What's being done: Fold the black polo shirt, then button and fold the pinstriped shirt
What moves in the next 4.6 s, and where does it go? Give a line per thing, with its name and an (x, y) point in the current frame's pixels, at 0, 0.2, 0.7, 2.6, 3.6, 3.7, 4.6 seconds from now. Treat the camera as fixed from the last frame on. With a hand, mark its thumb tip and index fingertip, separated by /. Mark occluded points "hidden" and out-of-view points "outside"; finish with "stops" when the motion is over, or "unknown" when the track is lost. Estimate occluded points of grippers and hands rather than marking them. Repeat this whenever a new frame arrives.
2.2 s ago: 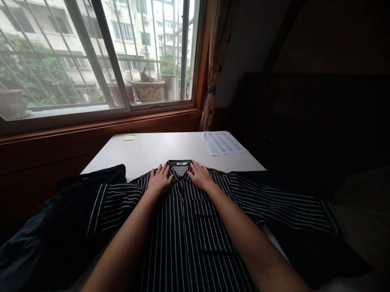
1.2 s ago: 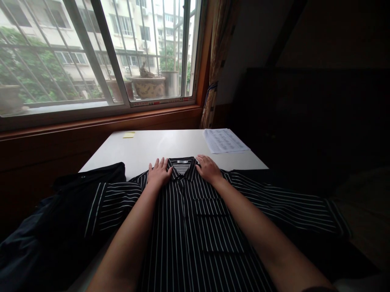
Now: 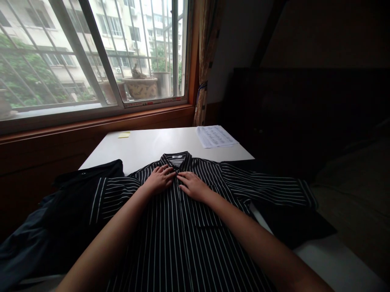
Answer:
right hand: (180, 186)/(176, 177) (177, 192)/(175, 179) (176, 194)/(174, 180) unknown

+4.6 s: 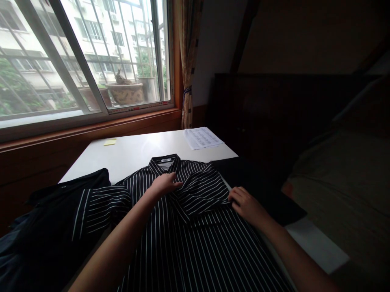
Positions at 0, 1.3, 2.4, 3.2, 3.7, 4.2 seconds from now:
left hand: (181, 185)/(178, 181) (175, 180)/(178, 177) (167, 197)/(173, 188) (171, 201)/(176, 183) (175, 196)/(179, 180) (173, 196)/(179, 182)
right hand: (236, 202)/(230, 203) (216, 205)/(209, 197) (194, 179)/(193, 169) (231, 206)/(222, 198) (236, 201)/(231, 200) (216, 185)/(211, 178)

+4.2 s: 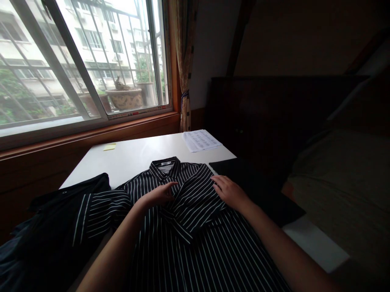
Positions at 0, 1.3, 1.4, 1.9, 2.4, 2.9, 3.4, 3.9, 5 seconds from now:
left hand: (173, 199)/(178, 185) (191, 210)/(192, 193) (191, 210)/(193, 194) (194, 208)/(199, 198) (193, 218)/(198, 202) (190, 220)/(196, 204) (185, 220)/(191, 204) (180, 220)/(186, 203) (183, 187)/(184, 178)
right hand: (215, 186)/(209, 180) (198, 180)/(199, 169) (199, 178)/(200, 168) (201, 177)/(201, 168) (204, 192)/(204, 178) (197, 188)/(199, 176) (200, 176)/(203, 167) (195, 184)/(197, 173) (196, 176)/(201, 167)

